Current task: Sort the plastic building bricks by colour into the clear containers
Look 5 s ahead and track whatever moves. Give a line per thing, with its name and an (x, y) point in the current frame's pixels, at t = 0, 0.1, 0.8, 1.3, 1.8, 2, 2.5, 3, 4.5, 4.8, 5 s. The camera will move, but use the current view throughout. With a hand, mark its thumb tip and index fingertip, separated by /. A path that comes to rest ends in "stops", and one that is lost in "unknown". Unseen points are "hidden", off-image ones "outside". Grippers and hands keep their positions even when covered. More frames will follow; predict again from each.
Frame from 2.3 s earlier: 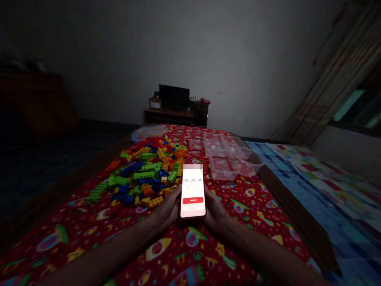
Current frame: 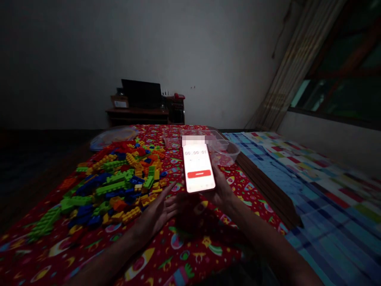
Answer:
smartphone: (198, 164) (220, 153) (266, 197) (312, 239) hidden hidden hidden hidden hidden hidden hidden
pile of colourful building bricks: (110, 184) (110, 184) (110, 184) (110, 184) (110, 184) (110, 184) (124, 180) (130, 181) (140, 181) (141, 184) (143, 184)
left hand: (170, 190)/(176, 184) (170, 192)/(174, 184) (168, 191)/(169, 188) (174, 197)/(181, 190) (85, 179)/(87, 167) (65, 188)/(59, 175) (120, 176)/(113, 164) (153, 159)/(155, 150) (125, 154)/(119, 153) (147, 157)/(144, 152) (120, 143)/(121, 141)
right hand: (210, 161)/(194, 162) (231, 152)/(214, 150) unknown

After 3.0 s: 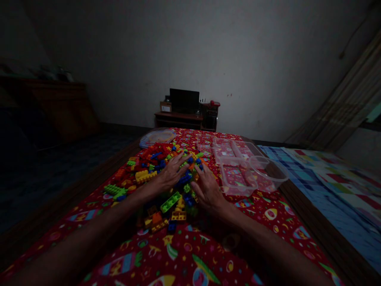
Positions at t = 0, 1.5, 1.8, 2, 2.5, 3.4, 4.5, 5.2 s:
pile of colourful building bricks: (164, 184) (171, 184) (171, 187) (172, 186) (172, 188) (170, 185) (170, 181) (170, 181)
left hand: (187, 166)/(189, 156) (163, 155)/(158, 152) (181, 162)/(178, 155) (161, 145)/(162, 142) (167, 149)/(166, 152) (137, 172)/(141, 166) (143, 191)/(148, 177) unknown
right hand: (191, 188)/(192, 169) (193, 162)/(189, 154) (179, 144)/(178, 142) (172, 137)/(173, 142) (169, 153)/(169, 150) (183, 190)/(175, 174) (173, 218)/(168, 209) (197, 181)/(189, 178)

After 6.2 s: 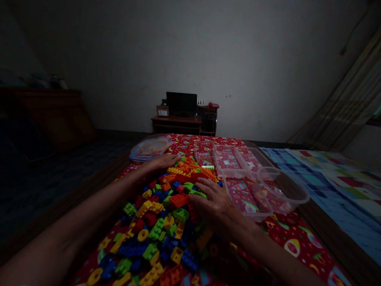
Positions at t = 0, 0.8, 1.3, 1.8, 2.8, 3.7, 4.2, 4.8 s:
pile of colourful building bricks: (164, 214) (161, 219) (169, 227) (165, 234) stops
long green brick: hidden (173, 179) (173, 179) (190, 176) (195, 189) (213, 176) (242, 167) (261, 158)
right hand: (201, 205)/(190, 199) (205, 196)/(196, 187) (209, 195)/(200, 188) unknown

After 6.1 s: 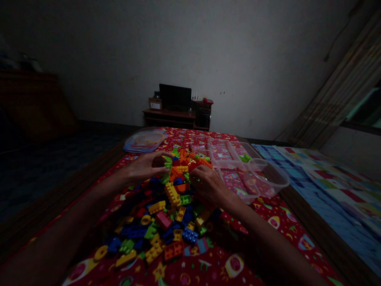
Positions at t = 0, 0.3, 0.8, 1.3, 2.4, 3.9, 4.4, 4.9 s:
green brick: (167, 167) (182, 169) (241, 143) hidden hidden hidden hidden hidden
long red brick: (197, 168) (197, 168) (197, 168) (197, 168) (197, 168) (194, 163) (231, 142) (228, 180)
left hand: (172, 170)/(173, 159) (184, 169)/(183, 162) (177, 162)/(179, 162) (180, 177)/(183, 171) (177, 175)/(182, 170) (192, 162)/(189, 160) (176, 151)/(179, 152) (175, 161)/(177, 161)
right hand: (192, 181)/(191, 180) (184, 183)/(182, 171) (244, 144)/(245, 149) (194, 177)/(199, 181) (228, 150)/(230, 155) (195, 164)/(192, 165) (239, 145)/(235, 142) (239, 163)/(246, 169)

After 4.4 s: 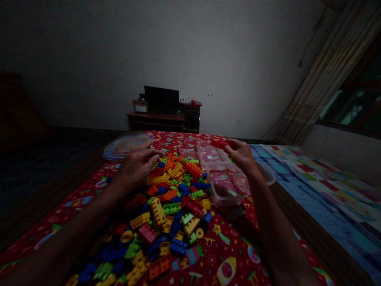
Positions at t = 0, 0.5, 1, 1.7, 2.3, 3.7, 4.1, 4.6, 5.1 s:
long red brick: (218, 144) (218, 182) hidden hidden hidden hidden hidden hidden hidden
red brick: hidden hidden hidden (188, 166) (184, 171) (226, 178) (226, 178) hidden hidden
left hand: (160, 157)/(164, 157) (160, 167)/(163, 167) (161, 173)/(164, 170) (155, 172)/(160, 172) (176, 173)/(175, 168) (153, 177)/(156, 174) (162, 168)/(163, 158) (168, 164)/(169, 163) (165, 178)/(166, 174)
right hand: (226, 146)/(223, 143) (227, 164)/(234, 169) (195, 177)/(192, 174) (189, 174)/(187, 161) (181, 177)/(182, 175) (168, 188)/(170, 190) (172, 173)/(174, 171) (192, 164)/(190, 163) (208, 161)/(204, 160)

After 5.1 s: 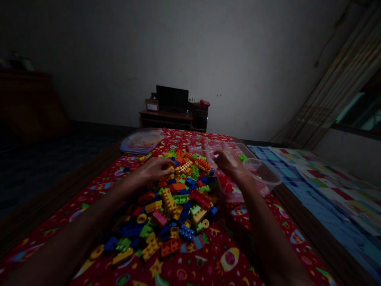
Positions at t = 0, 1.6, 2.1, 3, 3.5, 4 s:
orange brick: hidden (182, 156) (190, 142) (196, 144) (225, 146) (226, 144)
left hand: (175, 171)/(176, 168) (168, 159)/(171, 158) (169, 158)/(172, 158) (178, 173)/(177, 169) (169, 157)/(171, 157) (170, 157)/(171, 158)
right hand: (216, 159)/(212, 157) (188, 157)/(186, 155) (185, 148)/(185, 143) (188, 147)/(190, 146) (225, 143)/(227, 144) (224, 143)/(225, 143)

